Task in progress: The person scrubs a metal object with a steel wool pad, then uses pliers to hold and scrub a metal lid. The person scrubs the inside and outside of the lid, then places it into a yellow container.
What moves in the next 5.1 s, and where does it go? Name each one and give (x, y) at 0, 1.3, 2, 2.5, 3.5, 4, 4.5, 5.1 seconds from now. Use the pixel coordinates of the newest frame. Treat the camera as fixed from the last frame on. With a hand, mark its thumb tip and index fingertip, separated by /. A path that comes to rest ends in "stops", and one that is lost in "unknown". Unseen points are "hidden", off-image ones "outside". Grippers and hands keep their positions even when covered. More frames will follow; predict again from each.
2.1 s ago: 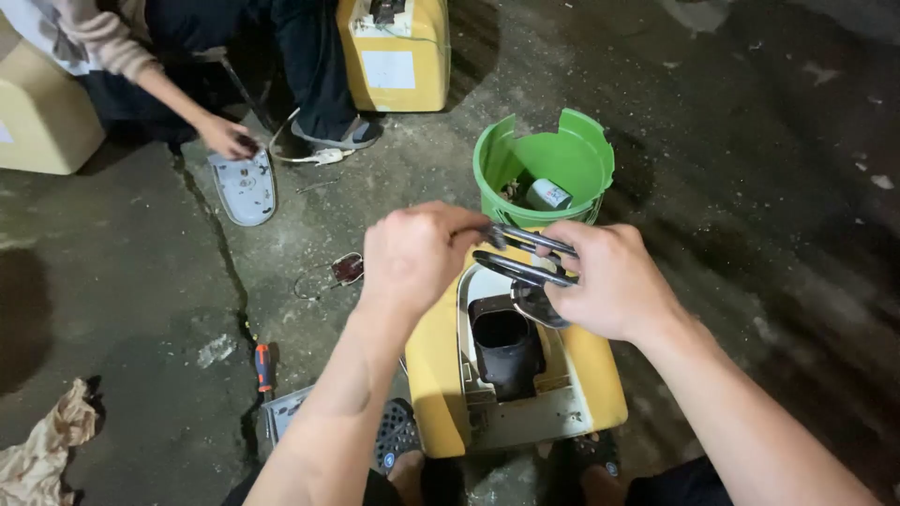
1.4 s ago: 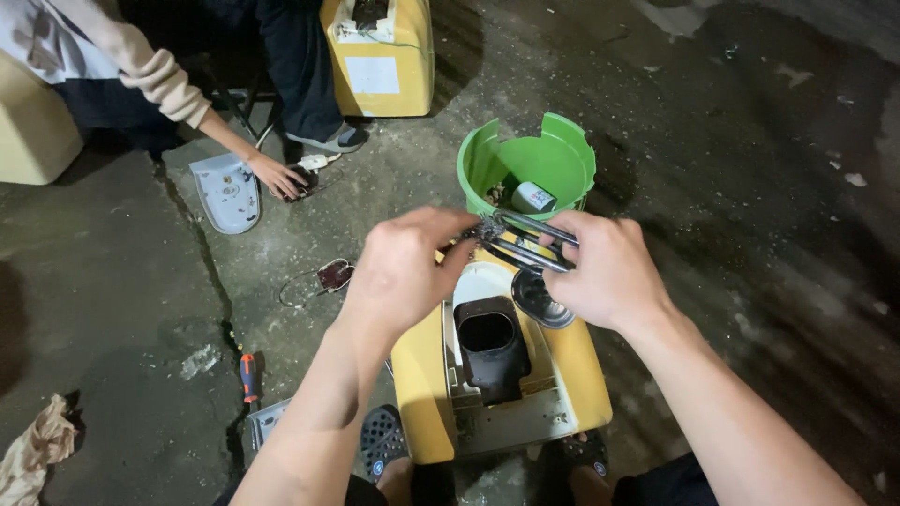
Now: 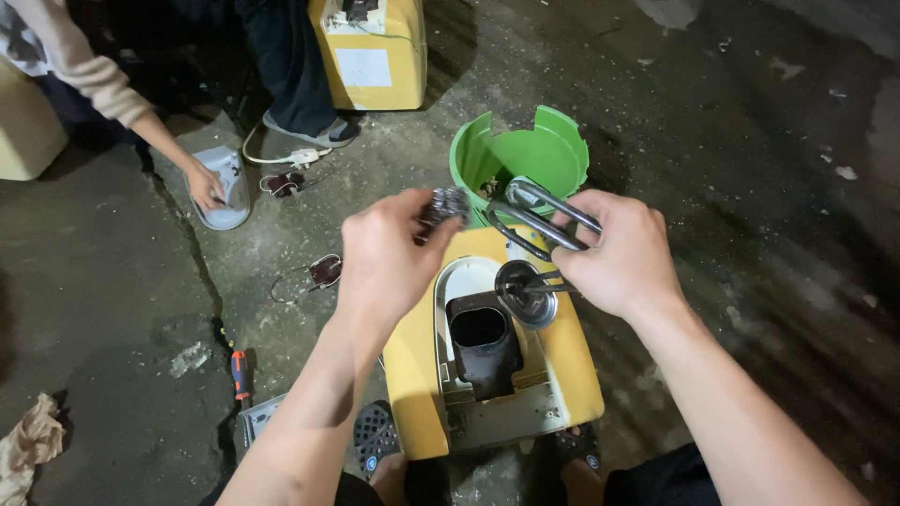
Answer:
steel wool pad: (444, 209) (466, 216) (504, 213) (505, 195) (564, 244) (434, 177) (459, 239) (446, 242)
looped metal heating element with oval flange: (537, 246) (516, 261) (512, 279) (519, 273) (529, 219) (518, 264) (497, 303) (493, 282)
left hand: (456, 228)/(437, 200) (469, 235)/(457, 199) (495, 234)/(498, 230) (497, 220)/(494, 215) (549, 270)/(542, 258) (423, 200)/(418, 186) (445, 262)/(440, 239) (442, 257)/(433, 232)
right hand: (562, 253)/(555, 226) (519, 268)/(529, 236) (543, 243)/(527, 243) (559, 242)/(537, 239) (568, 224)/(538, 228) (556, 224)/(527, 222) (534, 256)/(507, 262) (510, 258)/(487, 265)

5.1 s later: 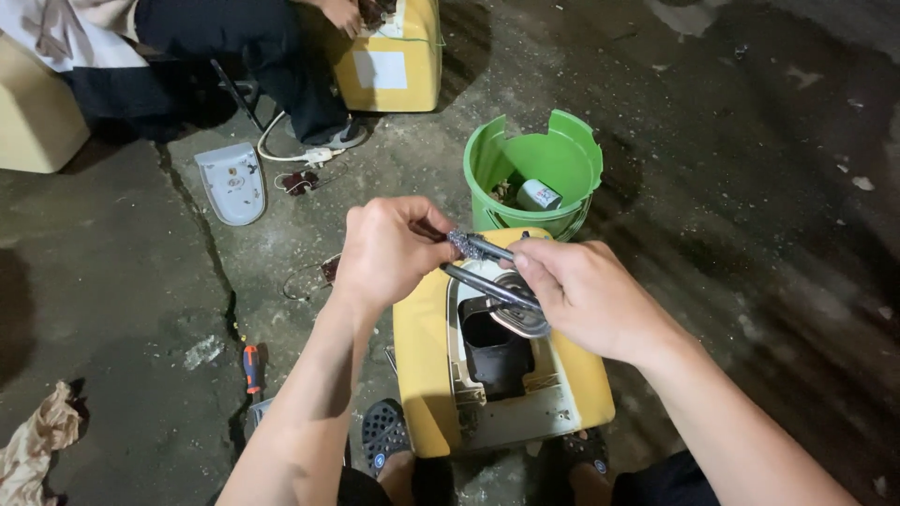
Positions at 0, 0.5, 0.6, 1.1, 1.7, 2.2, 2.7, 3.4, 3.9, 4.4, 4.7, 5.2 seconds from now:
steel wool pad: (461, 245) (453, 243) (453, 247) (442, 226) (484, 255) (458, 241) (476, 239) (463, 237) (452, 243) (434, 225) (456, 235) (463, 229)
looped metal heating element with oval flange: (509, 285) (500, 286) (501, 287) (555, 285) (539, 301) (539, 294) (541, 292) (517, 283) (514, 293) (520, 306) (529, 295) (524, 282)
left hand: (456, 259)/(448, 234) (443, 254)/(438, 237) (443, 257)/(437, 238) (437, 252)/(442, 216) (481, 267)/(494, 247) (448, 254)/(459, 234) (463, 254)/(473, 234) (464, 253)/(455, 237) (456, 261)/(458, 246) (442, 235)/(439, 225) (462, 243)/(463, 238) (471, 245)/(461, 225)
right hand: (526, 262)/(503, 268) (521, 255)/(496, 265) (523, 255)/(496, 268) (577, 252)/(559, 269) (559, 263)/(553, 297) (571, 262)/(546, 278) (577, 261)/(555, 274) (548, 276)/(538, 289) (551, 274)/(528, 275) (562, 267)/(533, 278) (560, 251)/(550, 274) (560, 246)/(551, 262)

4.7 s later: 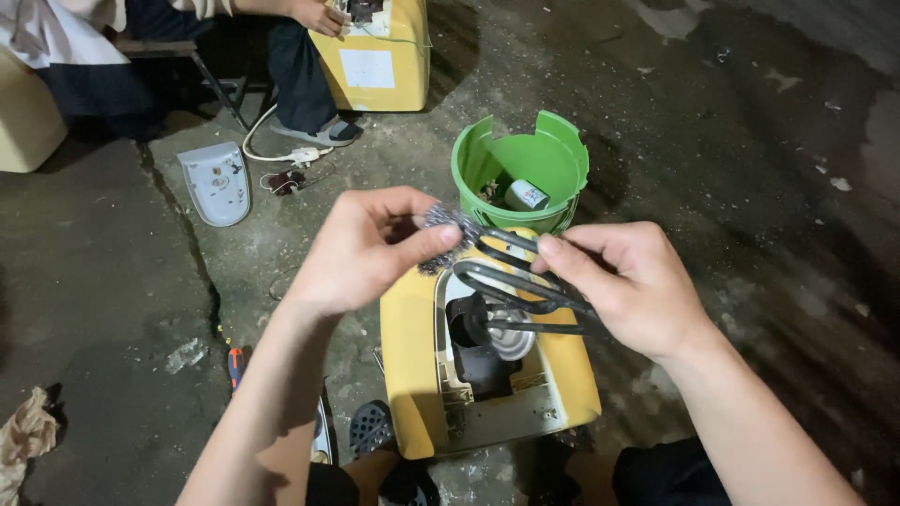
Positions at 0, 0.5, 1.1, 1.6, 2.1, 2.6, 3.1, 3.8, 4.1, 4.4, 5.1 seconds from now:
steel wool pad: (444, 232) (452, 226) (455, 230) (456, 235) (463, 246) (453, 240) (453, 245) (435, 238) (449, 239) (458, 243) (456, 246)
left hand: (451, 240)/(452, 235) (460, 243)/(450, 222) (459, 246)/(458, 224) (461, 254)/(453, 233) (457, 264)/(458, 249) (466, 261)/(456, 229) (462, 264)/(459, 234) (448, 253)/(441, 226) (460, 258)/(457, 229) (471, 260)/(467, 233) (467, 265)/(468, 234)
right hand: (548, 248)/(539, 271) (549, 243)/(540, 259) (531, 256)/(518, 262) (542, 248)/(528, 260) (538, 247)/(524, 260) (536, 267)/(518, 272) (529, 272)/(511, 275) stops

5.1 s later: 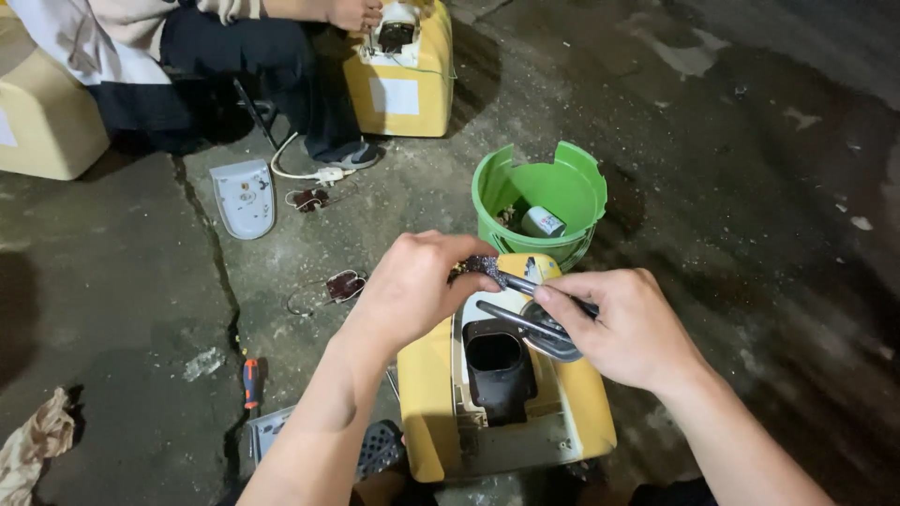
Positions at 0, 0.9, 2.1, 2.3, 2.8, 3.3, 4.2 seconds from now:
left hand: (488, 286)/(490, 256) (496, 298)/(509, 254) (488, 278)/(480, 239) (499, 286)/(497, 254) (495, 300)/(498, 268) (477, 294)/(481, 267) (486, 282)/(487, 264)
right hand: (554, 299)/(536, 298) (573, 297)/(548, 292) (562, 309)/(542, 303) (559, 303)/(540, 298) (556, 304)/(533, 301) (556, 290)/(539, 286) (556, 288)/(533, 281)

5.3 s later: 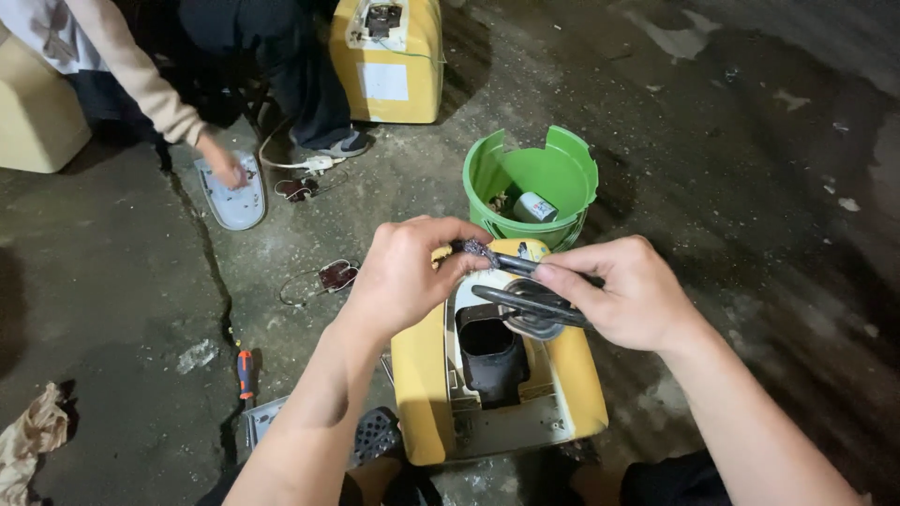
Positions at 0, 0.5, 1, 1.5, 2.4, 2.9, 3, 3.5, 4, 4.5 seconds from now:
steel wool pad: (475, 252) (450, 225) (486, 234) (523, 274) (535, 259) (443, 197) (421, 186) (454, 234) stops
looped metal heating element with oval flange: (529, 297) (536, 277) (529, 266) (535, 241) (548, 246) (520, 281) (517, 287) (515, 303) (510, 299) (501, 275)
left hand: (478, 265)/(483, 244) (466, 234)/(458, 211) (503, 245)/(468, 210) (530, 289)/(504, 249) (562, 257)/(506, 234) (465, 195)/(412, 175) (435, 187)/(384, 167) (462, 252)/(445, 209) (480, 260)/(452, 226) (479, 244)/(463, 225)
right hand: (552, 278)/(531, 270) (575, 238)/(560, 240) (565, 225)/(557, 229) (565, 218)/(557, 223) (572, 222)/(561, 222) (549, 232)/(537, 234) (548, 241)/(531, 241) (544, 262)/(524, 265) (523, 277)/(504, 281) (509, 278)/(491, 275)

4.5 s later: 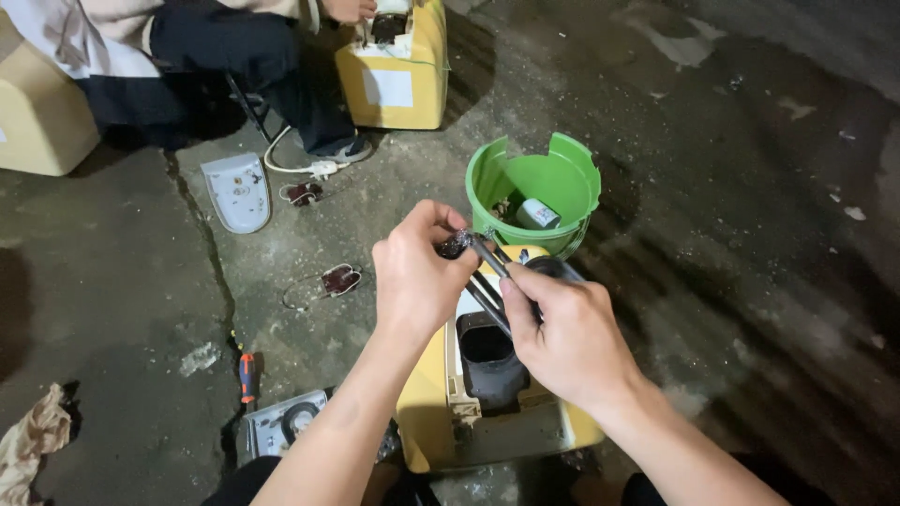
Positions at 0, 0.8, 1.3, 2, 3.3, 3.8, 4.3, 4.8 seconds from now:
steel wool pad: (457, 245) (425, 244) (464, 265) (454, 247) (450, 252) (463, 274) (465, 266) (452, 264)
looped metal heating element with oval flange: (496, 282) (533, 305) (527, 305) (550, 293) (538, 300) (523, 317) (522, 304) (531, 310)
left hand: (475, 251)/(460, 233) (442, 260)/(430, 230) (479, 284)/(468, 248) (473, 263)/(460, 229) (467, 270)/(462, 225) (476, 292)/(472, 238) (481, 278)/(472, 247) (457, 277)/(461, 256)
right hand: (505, 286)/(487, 282) (555, 284)/(535, 287) (547, 290)/(521, 290) (572, 256)/(554, 257) (554, 268)/(535, 267) (534, 293)/(516, 305) (535, 286)/(522, 305) (548, 292)/(531, 294)

